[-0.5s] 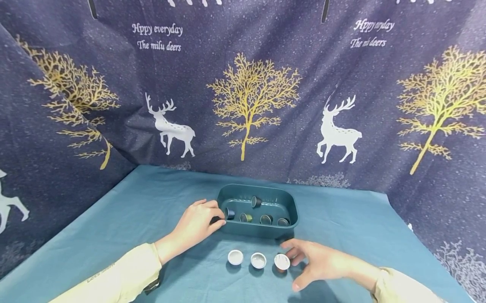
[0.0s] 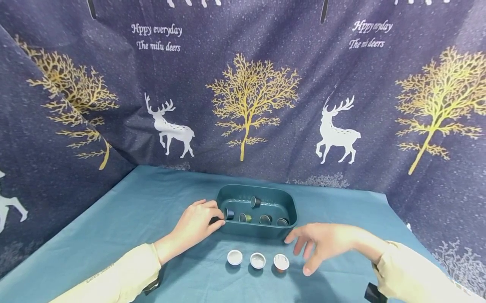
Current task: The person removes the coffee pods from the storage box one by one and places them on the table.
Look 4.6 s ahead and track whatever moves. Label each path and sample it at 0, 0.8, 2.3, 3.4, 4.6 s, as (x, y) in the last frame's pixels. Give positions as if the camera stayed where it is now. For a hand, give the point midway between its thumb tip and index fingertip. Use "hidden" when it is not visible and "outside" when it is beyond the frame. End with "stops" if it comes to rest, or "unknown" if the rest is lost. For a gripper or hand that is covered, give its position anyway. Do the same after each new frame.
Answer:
right hand: (294, 259) (289, 224) (254, 198) (258, 207) (254, 201)

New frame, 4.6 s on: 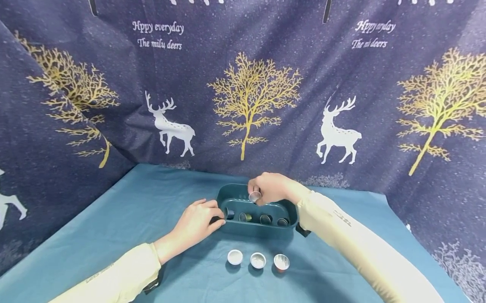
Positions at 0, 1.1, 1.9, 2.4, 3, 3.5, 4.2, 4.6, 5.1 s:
black coffee pod: (255, 196) (282, 225) (299, 243) (303, 253) (306, 264) stops
right hand: (255, 201) (280, 228) (297, 247) (300, 259) (304, 270) (304, 270) (302, 266) (301, 261) (297, 253)

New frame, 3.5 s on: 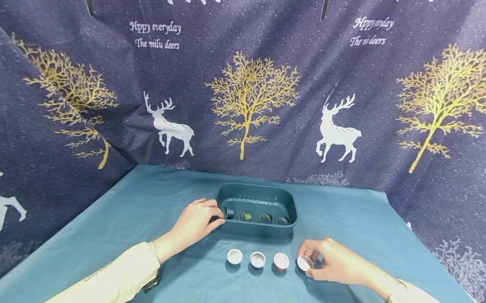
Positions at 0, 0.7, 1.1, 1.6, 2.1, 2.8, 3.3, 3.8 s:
right hand: (303, 269) (301, 265) (301, 260) (297, 252) (289, 233) (263, 204) (248, 192) (234, 199)

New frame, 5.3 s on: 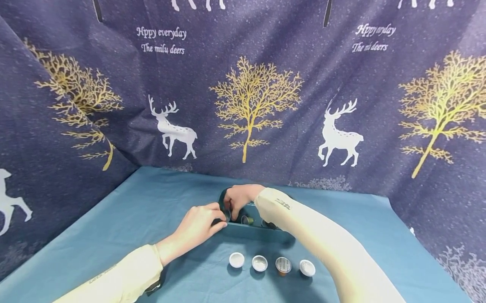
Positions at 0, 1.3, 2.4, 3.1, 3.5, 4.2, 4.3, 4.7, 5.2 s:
blue coffee pod: (230, 213) (235, 203) (241, 217) (242, 241) (240, 262) (234, 276) (233, 278) (233, 283) (233, 283)
right hand: (229, 217) (235, 207) (237, 222) (239, 245) (238, 267) (231, 281) (231, 283) stops

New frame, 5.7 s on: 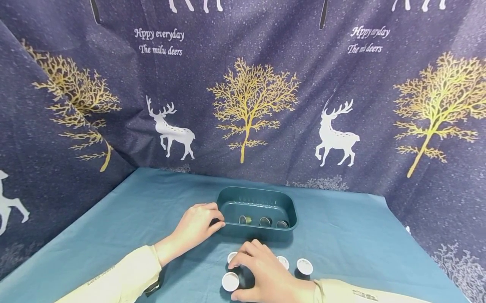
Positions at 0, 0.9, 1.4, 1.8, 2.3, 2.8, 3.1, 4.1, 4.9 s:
right hand: (228, 284) (232, 263) (243, 243) (249, 230) (249, 210) (243, 218) (243, 221) (246, 221) (251, 220)

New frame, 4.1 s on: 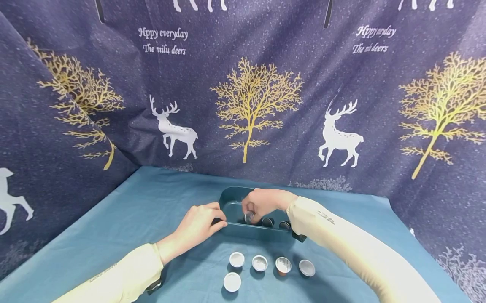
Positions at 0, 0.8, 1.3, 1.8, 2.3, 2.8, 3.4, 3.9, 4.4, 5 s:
green coffee pod: (250, 217) (254, 216) (257, 210) (259, 222) (259, 244) (258, 269) (258, 284) stops
right hand: (249, 221) (253, 220) (256, 215) (258, 228) (259, 251) (259, 277) (258, 293) (258, 293) (259, 294) (256, 290)

